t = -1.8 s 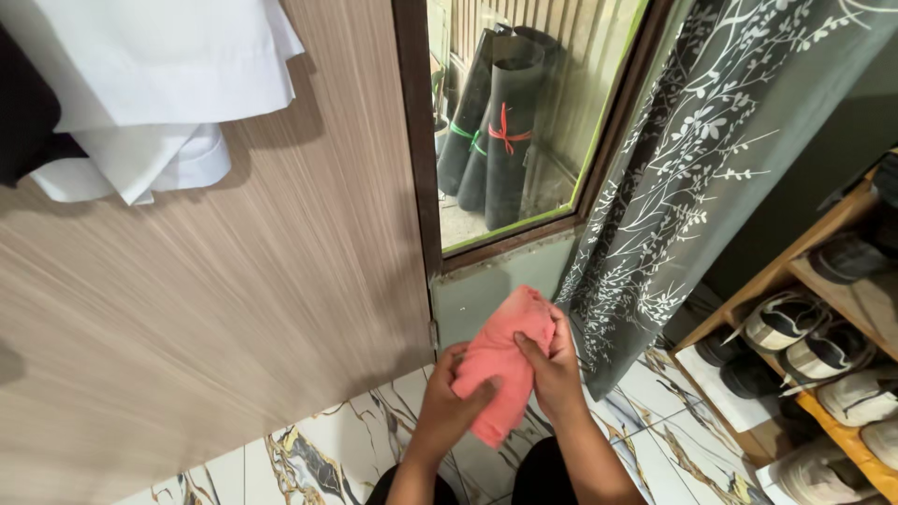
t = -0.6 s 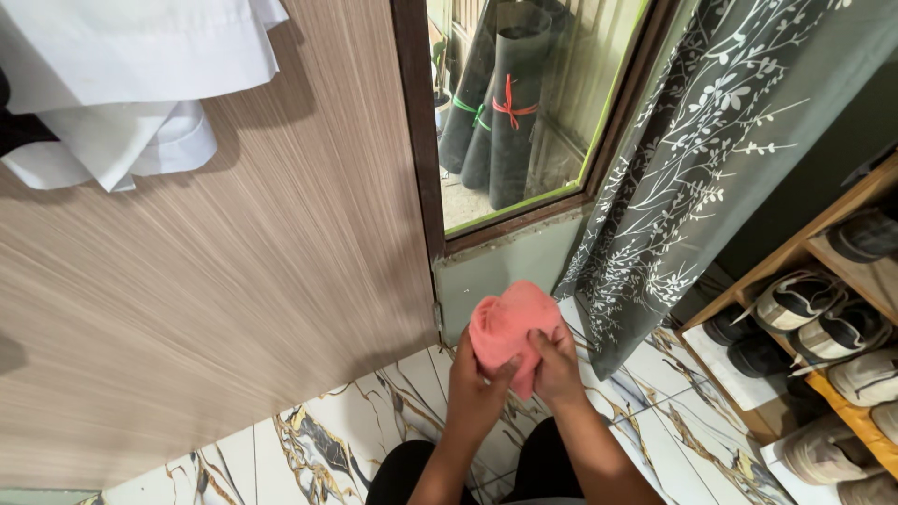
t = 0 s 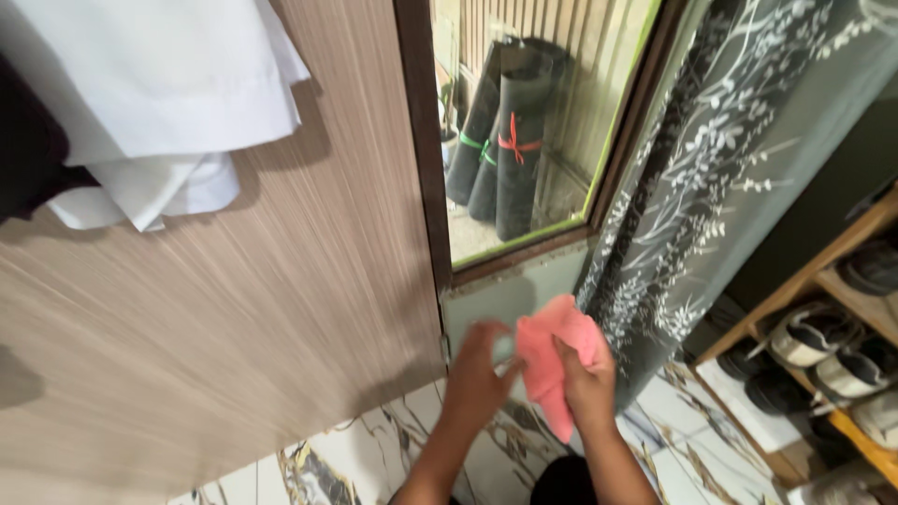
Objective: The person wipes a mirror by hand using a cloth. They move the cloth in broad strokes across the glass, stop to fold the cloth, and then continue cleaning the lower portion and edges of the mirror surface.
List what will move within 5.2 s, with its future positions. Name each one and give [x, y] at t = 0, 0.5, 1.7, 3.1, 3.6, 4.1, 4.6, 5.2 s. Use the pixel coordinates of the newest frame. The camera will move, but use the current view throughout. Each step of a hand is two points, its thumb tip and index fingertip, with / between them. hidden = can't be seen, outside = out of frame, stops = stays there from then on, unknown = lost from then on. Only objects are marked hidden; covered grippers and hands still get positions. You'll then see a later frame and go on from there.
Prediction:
pink cloth: [553, 353] [565, 243] [536, 185] [473, 171] [471, 173] [545, 198] [690, 468] [575, 403]
left hand: [525, 358]/[506, 327] [450, 141]/[434, 108] [442, 162]/[437, 132] [451, 167]/[441, 134] [456, 178]/[440, 135] [448, 175]/[439, 131] [447, 415]/[447, 383] [586, 447]/[535, 381]
right hand: [559, 338]/[567, 313] [572, 252]/[576, 216] [534, 197]/[537, 169] [478, 185]/[471, 162] [472, 183]/[469, 165] [545, 199]/[546, 171] [629, 426]/[619, 407] [575, 393]/[585, 346]

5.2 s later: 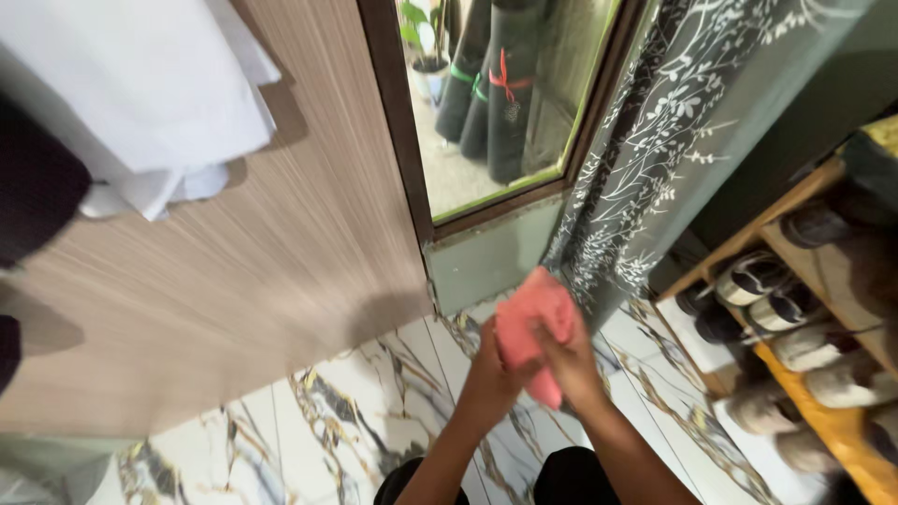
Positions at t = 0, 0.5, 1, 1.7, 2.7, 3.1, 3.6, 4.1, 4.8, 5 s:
pink cloth: [535, 328] [595, 334] [582, 311] [540, 291] [498, 204] [518, 186] [518, 200] [539, 191] [526, 201] [550, 181]
left hand: [540, 359]/[504, 312] [584, 376]/[534, 320] [532, 325]/[511, 295] [435, 185]/[426, 161] [444, 201]/[453, 194] [441, 194]/[449, 188] [479, 247]/[479, 248] [465, 266]/[461, 266] [460, 269]/[456, 266] [458, 272]/[454, 265]
right hand: [535, 321]/[547, 284] [603, 318]/[615, 289] [593, 285]/[605, 277] [559, 276]/[575, 276] [510, 191]/[528, 187] [524, 178]/[544, 175] [533, 182]/[554, 179] [546, 177]/[568, 172] [540, 181]/[561, 176] [554, 169]/[577, 162]

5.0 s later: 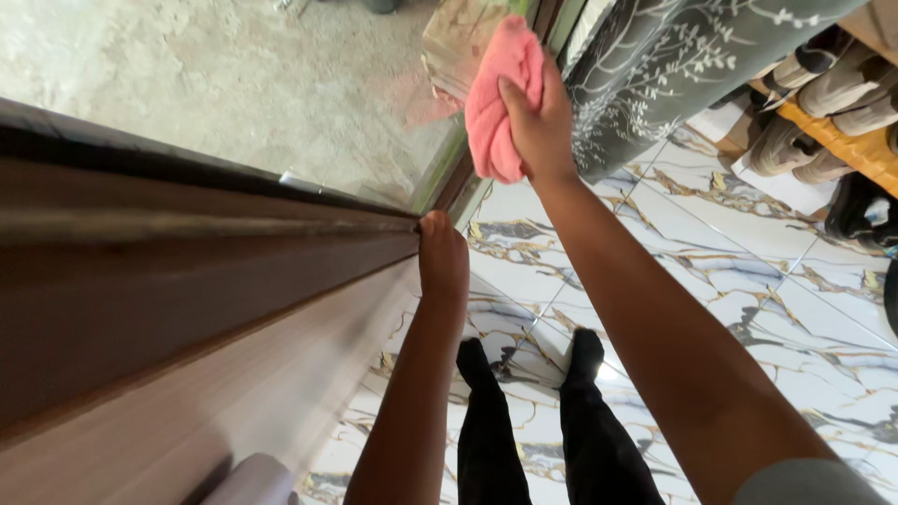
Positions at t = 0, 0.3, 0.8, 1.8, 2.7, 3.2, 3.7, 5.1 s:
pink cloth: [501, 101] [495, 100] [499, 105] [538, 46] [434, 189] [468, 134] [433, 165] [501, 37]
left hand: [451, 245]/[440, 236] [452, 239]/[440, 232] [452, 242]/[439, 234] [448, 244]/[436, 240] [456, 239]/[445, 232] [457, 238]/[446, 231] [456, 217]/[454, 208] [445, 248]/[433, 240]
right hand: [501, 87]/[519, 50] [499, 84]/[515, 47] [508, 78]/[525, 42] [546, 28]/outside [439, 183]/[437, 162] [475, 122]/[488, 82] [440, 160]/[444, 118] [502, 24]/outside

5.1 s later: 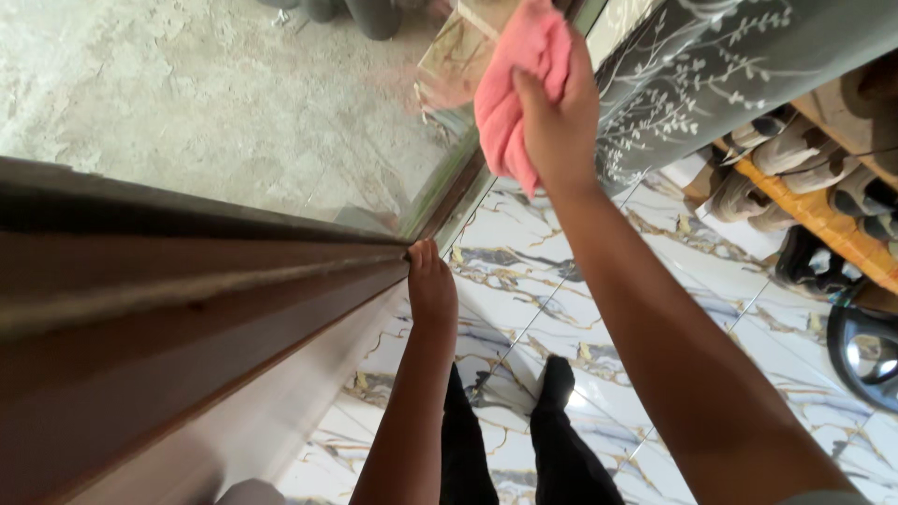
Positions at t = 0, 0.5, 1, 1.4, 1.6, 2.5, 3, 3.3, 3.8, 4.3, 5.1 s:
pink cloth: [518, 93] [508, 113] [529, 154] [519, 269] [504, 286] [442, 208] [445, 214] [425, 223] [437, 231] [457, 220] [464, 191]
left hand: [438, 278]/[427, 269] [444, 277]/[432, 265] [472, 277]/[455, 245] [498, 302]/[473, 254] [472, 300]/[453, 279] [458, 273]/[425, 242] [456, 279]/[420, 247] [449, 274]/[431, 243] [456, 286]/[446, 263] [433, 199]/[453, 165] [463, 263]/[428, 227]
right hand: [520, 82]/[543, 23] [523, 72]/[529, 27] [542, 132]/[556, 112] [534, 273]/[555, 242] [510, 313]/[525, 266] [432, 251]/[427, 219] [429, 246]/[433, 214] [408, 280]/[418, 238] [437, 255]/[439, 223] [452, 237]/[454, 215] [456, 215]/[471, 183]

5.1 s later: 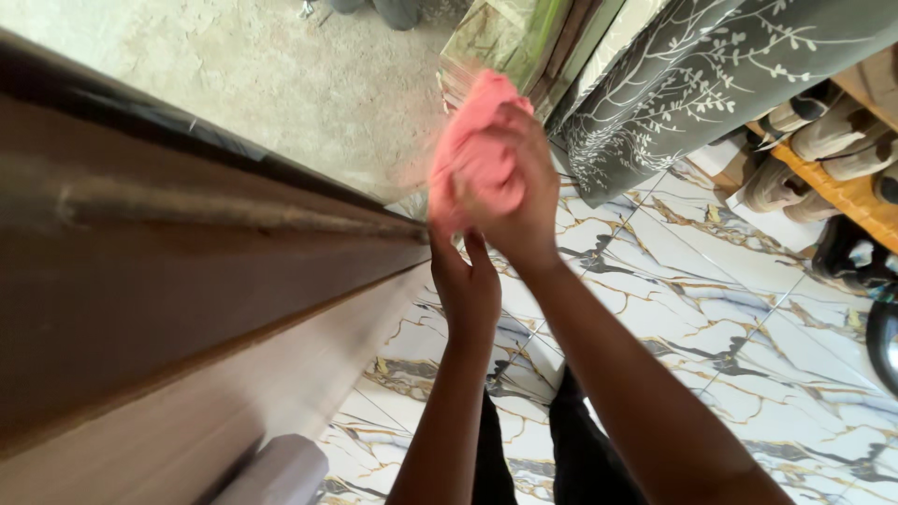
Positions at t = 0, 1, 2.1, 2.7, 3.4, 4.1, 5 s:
pink cloth: [477, 151] [547, 30] outside [439, 165] [555, 326] outside outside
left hand: [476, 227]/[441, 190] [481, 258]/[465, 225] [480, 206]/[457, 164] [455, 227]/[427, 197] [556, 374]/[504, 313] outside outside
right hand: [469, 177]/[484, 143] outside outside [428, 193]/[438, 156] [575, 325]/[568, 278] outside outside

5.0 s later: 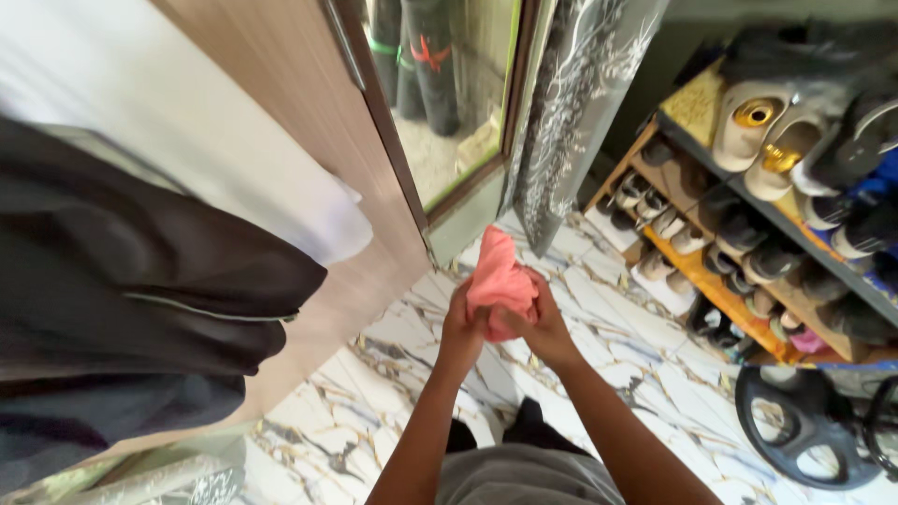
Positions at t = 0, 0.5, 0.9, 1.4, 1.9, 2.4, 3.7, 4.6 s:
pink cloth: [500, 286] [490, 254] [473, 231] [451, 199] [460, 195] [455, 205] [507, 171] [454, 205]
left hand: [484, 306]/[477, 281] [474, 243]/[461, 224] [449, 220]/[450, 211] [447, 207]/[447, 210] [450, 209]/[438, 200] [450, 209]/[439, 200] [453, 211]/[442, 201] [450, 222]/[437, 214]
right hand: [503, 315]/[515, 267] [498, 258]/[514, 241] [478, 227]/[491, 225] [451, 203]/[449, 198] [465, 187]/[465, 190] [470, 194]/[462, 203] [513, 167]/[511, 168] [461, 207]/[459, 201]

